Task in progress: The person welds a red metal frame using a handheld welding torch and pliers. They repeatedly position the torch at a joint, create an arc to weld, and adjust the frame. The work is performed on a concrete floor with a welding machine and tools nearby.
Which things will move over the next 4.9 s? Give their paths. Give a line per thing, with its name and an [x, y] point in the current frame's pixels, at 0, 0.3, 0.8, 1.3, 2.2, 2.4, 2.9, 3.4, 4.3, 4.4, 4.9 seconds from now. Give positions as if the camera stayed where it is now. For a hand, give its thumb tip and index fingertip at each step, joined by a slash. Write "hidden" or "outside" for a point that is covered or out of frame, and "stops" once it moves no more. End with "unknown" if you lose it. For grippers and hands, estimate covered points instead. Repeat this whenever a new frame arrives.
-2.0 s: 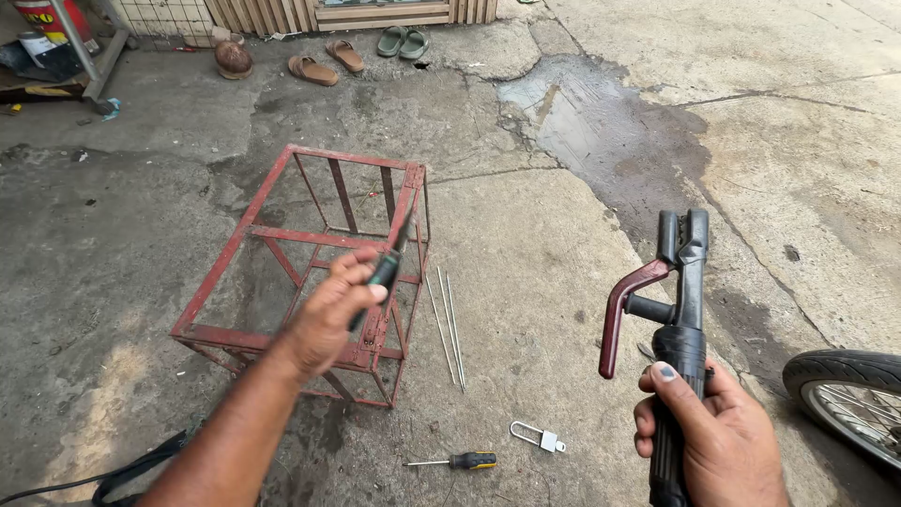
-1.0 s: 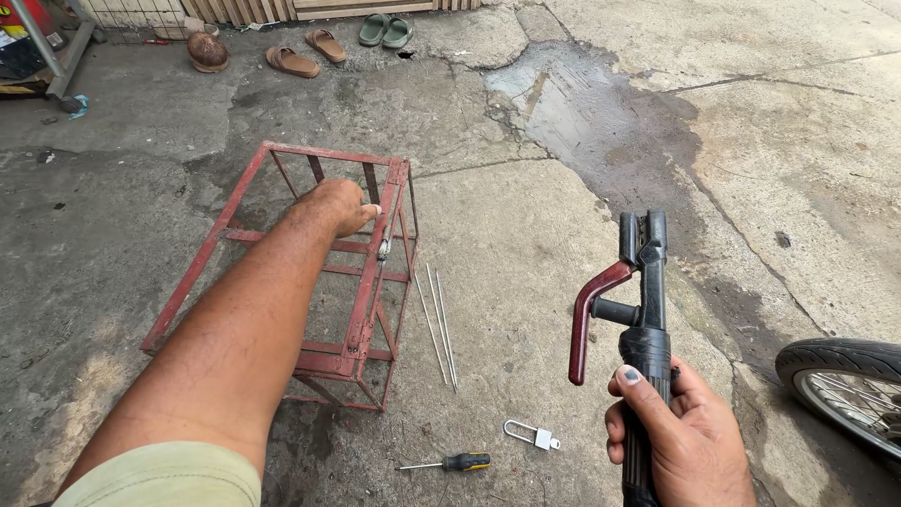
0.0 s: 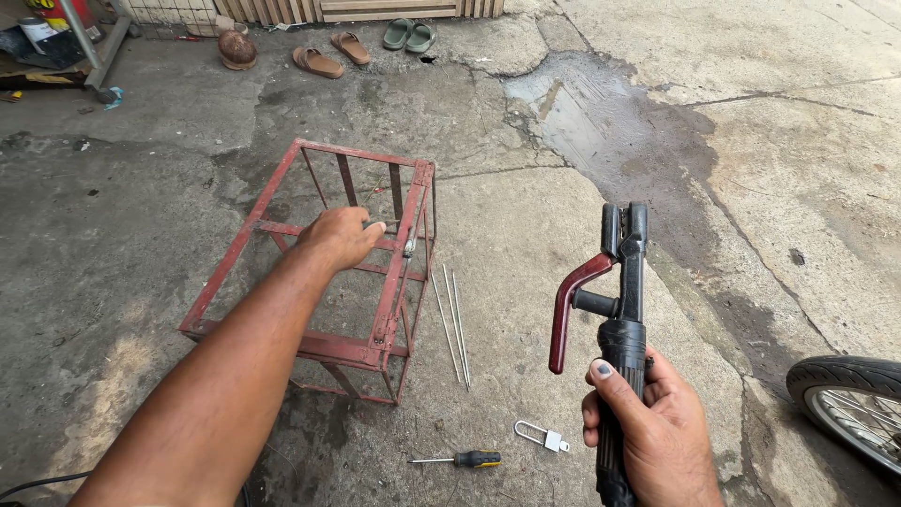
black electrode holder with red lever: [621, 339] [588, 343] [607, 345] [615, 349] [652, 366] [631, 381] [574, 473] [514, 491] [463, 479] [457, 475] [451, 462]
green-handled needle-nose pliers: [372, 223] [310, 285] [273, 447] [296, 388] [383, 447] [386, 448] [337, 466] [240, 419] [268, 411] [266, 420] [259, 427]
red metal frame: [331, 269] [331, 269] [331, 269] [332, 283] [345, 340] [345, 344] [339, 354] [352, 332] [361, 327] stops
left hand: [382, 227]/[366, 228] [293, 297]/[290, 313] [281, 453]/[289, 457] [310, 402]/[304, 406] [401, 457]/[403, 491] [408, 460]/[408, 487] [352, 486]/[345, 501] [257, 419]/[245, 457] [273, 420]/[255, 446] [270, 423]/[249, 448] [259, 427]/[238, 449]
right hand: [596, 365]/[598, 364] [576, 366]/[571, 358] [589, 367]/[585, 370] [595, 367]/[592, 373] [627, 386]/[627, 389] [606, 405]/[609, 396] outside/[562, 479] outside/[512, 500] outside/[466, 491] outside/[459, 484] [443, 496]/[456, 466]

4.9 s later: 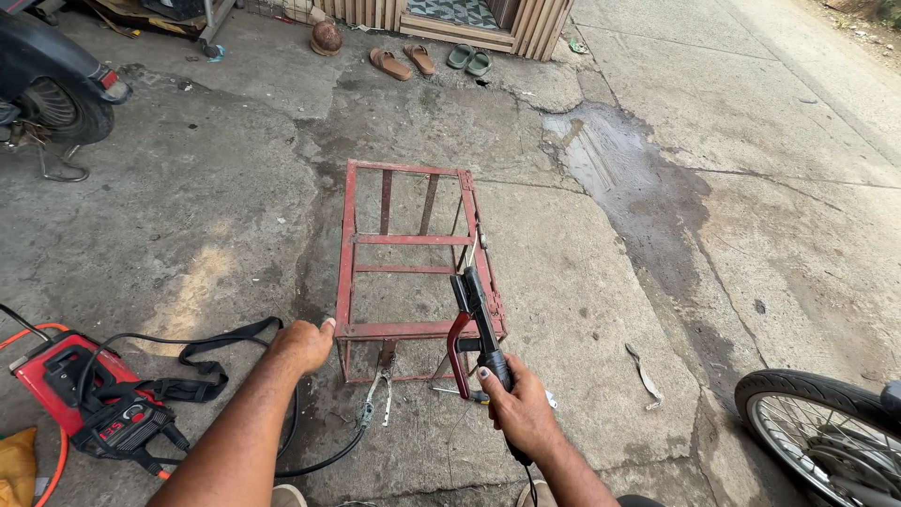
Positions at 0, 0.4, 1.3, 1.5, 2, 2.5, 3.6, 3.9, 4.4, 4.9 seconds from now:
black electrode holder with red lever: [489, 356] [490, 349] [498, 342] [546, 330] [611, 339] [597, 334] [469, 336] [444, 336] [434, 325] [437, 319]
green-handled needle-nose pliers: [327, 321] [327, 316] [329, 303] [359, 283] [445, 219] [449, 220] [408, 356] [397, 378] [381, 340] [378, 331]
left hand: [331, 318]/[305, 336] [329, 315]/[303, 331] [335, 306]/[310, 326] [368, 288]/[349, 314] [451, 226]/[429, 218] [452, 231]/[438, 222] [419, 354]/[403, 338] [403, 344]/[407, 343] [435, 333]/[408, 332] [439, 326]/[408, 324]
right hand: [482, 373]/[488, 364] [482, 364]/[488, 360] [490, 356]/[491, 353] [538, 339]/[533, 350] [599, 345]/[595, 356] [588, 348]/[583, 359] [460, 357]/[465, 339] [432, 352]/[437, 337] [423, 340]/[426, 323] [425, 333]/[423, 321]

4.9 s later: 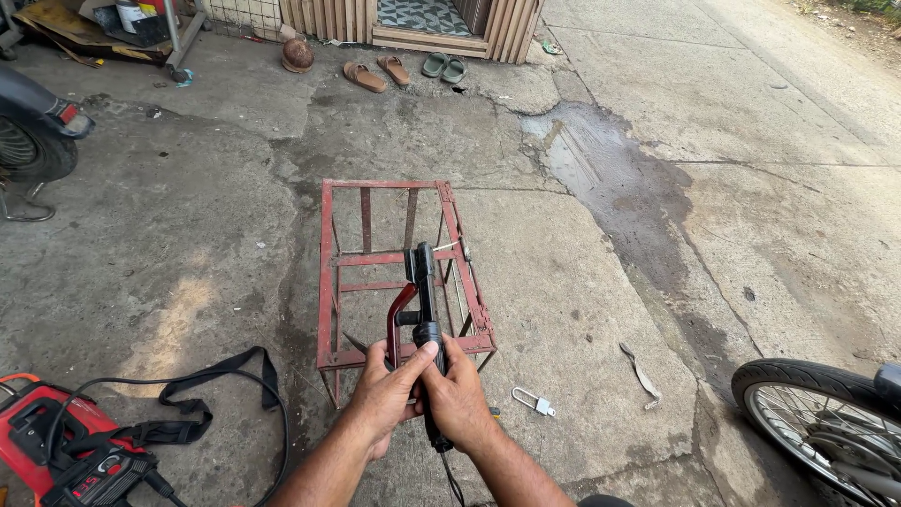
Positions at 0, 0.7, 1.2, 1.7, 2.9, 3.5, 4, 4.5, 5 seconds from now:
black electrode holder with red lever: [428, 338] [429, 337] [425, 340] [425, 342] [456, 339] [438, 346] [478, 360] [452, 350] [449, 345]
green-handled needle-nose pliers: [369, 355] [369, 353] [373, 366] [373, 365] [389, 351] [387, 371] [415, 342] [385, 361] [381, 356]
left hand: [430, 346]/[399, 344] [432, 346]/[397, 344] [426, 351]/[416, 353] [430, 353]/[406, 359] [437, 353]/[427, 344] [434, 362]/[426, 369] [456, 370]/[453, 363] [438, 359]/[423, 355] [439, 355]/[420, 353]
right hand: [416, 353]/[414, 340] [419, 355]/[418, 339] [414, 361]/[416, 343] [420, 366]/[417, 344] [453, 350]/[441, 350] [430, 367]/[430, 348] [477, 376]/[456, 364] [440, 366]/[437, 354] [439, 358]/[435, 356]

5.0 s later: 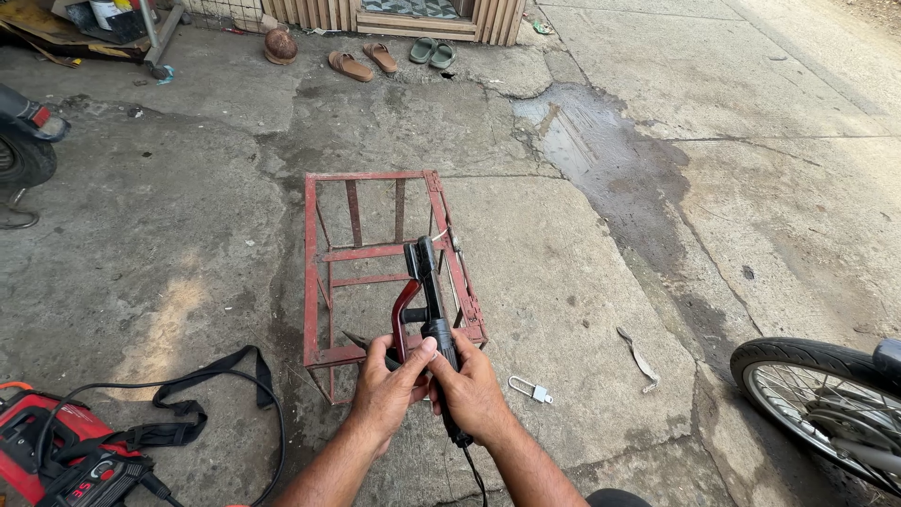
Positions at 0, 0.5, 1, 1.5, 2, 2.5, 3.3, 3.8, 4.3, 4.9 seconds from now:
black electrode holder with red lever: [436, 334] [437, 332] [454, 341] [433, 346] [432, 339] [434, 337] [472, 340] [469, 345] [441, 343] [440, 341]
green-handled needle-nose pliers: [369, 348] [369, 345] [388, 340] [379, 356] [375, 354] [376, 353] [394, 348] [416, 396] [384, 359] [381, 353]
left hand: [426, 344]/[409, 343] [427, 343]/[407, 341] [420, 332]/[417, 329] [417, 354]/[420, 362] [423, 347]/[416, 355] [426, 347]/[416, 353] [425, 340]/[425, 344] [413, 362]/[440, 377] [432, 351]/[422, 356] [436, 348]/[419, 353]
right hand: [426, 348]/[423, 346] [426, 347]/[424, 343] [455, 348]/[438, 356] [422, 370]/[427, 342] [421, 356]/[421, 347] [425, 354]/[424, 345] [482, 346]/[460, 352] [469, 377]/[463, 349] [434, 365]/[441, 340] [432, 355]/[435, 342]

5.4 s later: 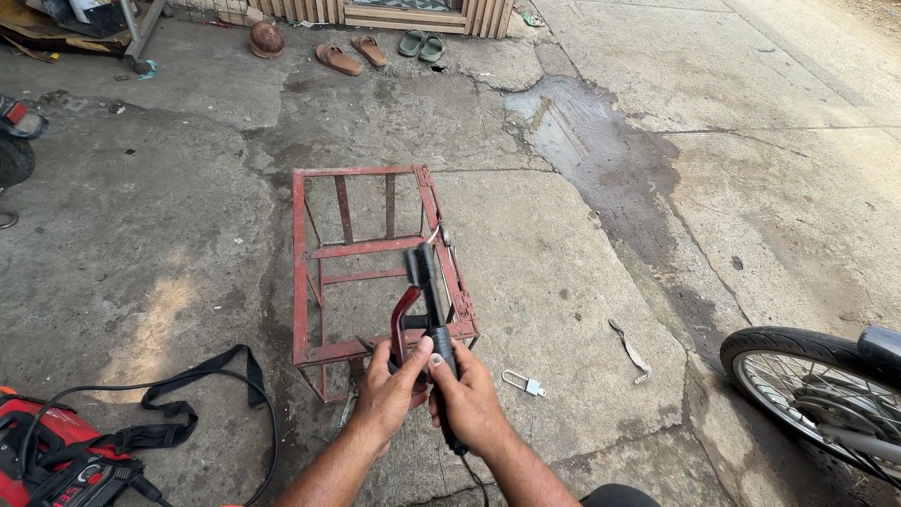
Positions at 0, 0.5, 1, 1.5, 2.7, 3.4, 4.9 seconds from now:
black electrode holder with red lever: [438, 339] [512, 340] [441, 341] [432, 342] [496, 354] [516, 340] [432, 348]
green-handled needle-nose pliers: [377, 351] [415, 377] [386, 357] [377, 359] [402, 373] [424, 431] [367, 345]
left hand: [420, 341]/[413, 345] [423, 351]/[434, 370] [434, 351]/[420, 353] [432, 355]/[411, 356] [423, 349]/[423, 360] [430, 389]/[438, 427] [436, 351]/[406, 350]
right hand: [429, 355]/[422, 347] [517, 355]/[495, 347] [431, 359]/[436, 337] [425, 361]/[431, 339] [510, 357]/[479, 357] [520, 360]/[511, 373] [425, 374]/[428, 351]

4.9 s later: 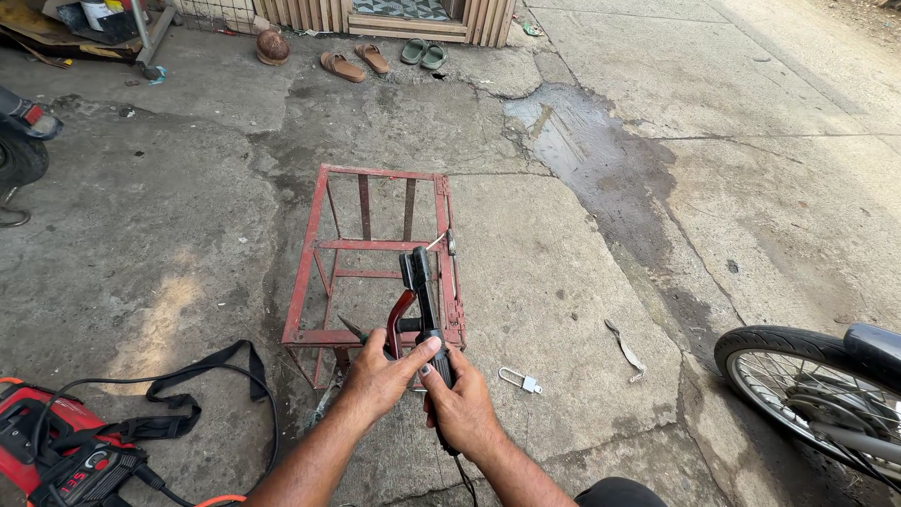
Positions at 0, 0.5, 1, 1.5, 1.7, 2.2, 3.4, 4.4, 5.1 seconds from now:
black electrode holder with red lever: [429, 342] [432, 342] [491, 336] [532, 311] [519, 316] [436, 347] [431, 344] [438, 345] [516, 312]
green-handled needle-nose pliers: [366, 339] [367, 339] [391, 345] [392, 380] [390, 373] [368, 351] [369, 347] [375, 345] [387, 355]
left hand: [433, 345]/[405, 346] [435, 346]/[407, 349] [418, 330]/[414, 343] [429, 373]/[413, 396] [425, 363]/[415, 382] [428, 350]/[406, 352] [432, 353]/[409, 354] [426, 342]/[414, 348] [415, 340]/[415, 350]
right hand: [422, 367]/[425, 345] [423, 366]/[423, 357] [503, 349]/[476, 341] [545, 337]/[518, 331] [513, 337]/[506, 343] [429, 373]/[430, 355] [423, 368]/[425, 358] [431, 365]/[428, 370] [516, 332]/[502, 326]

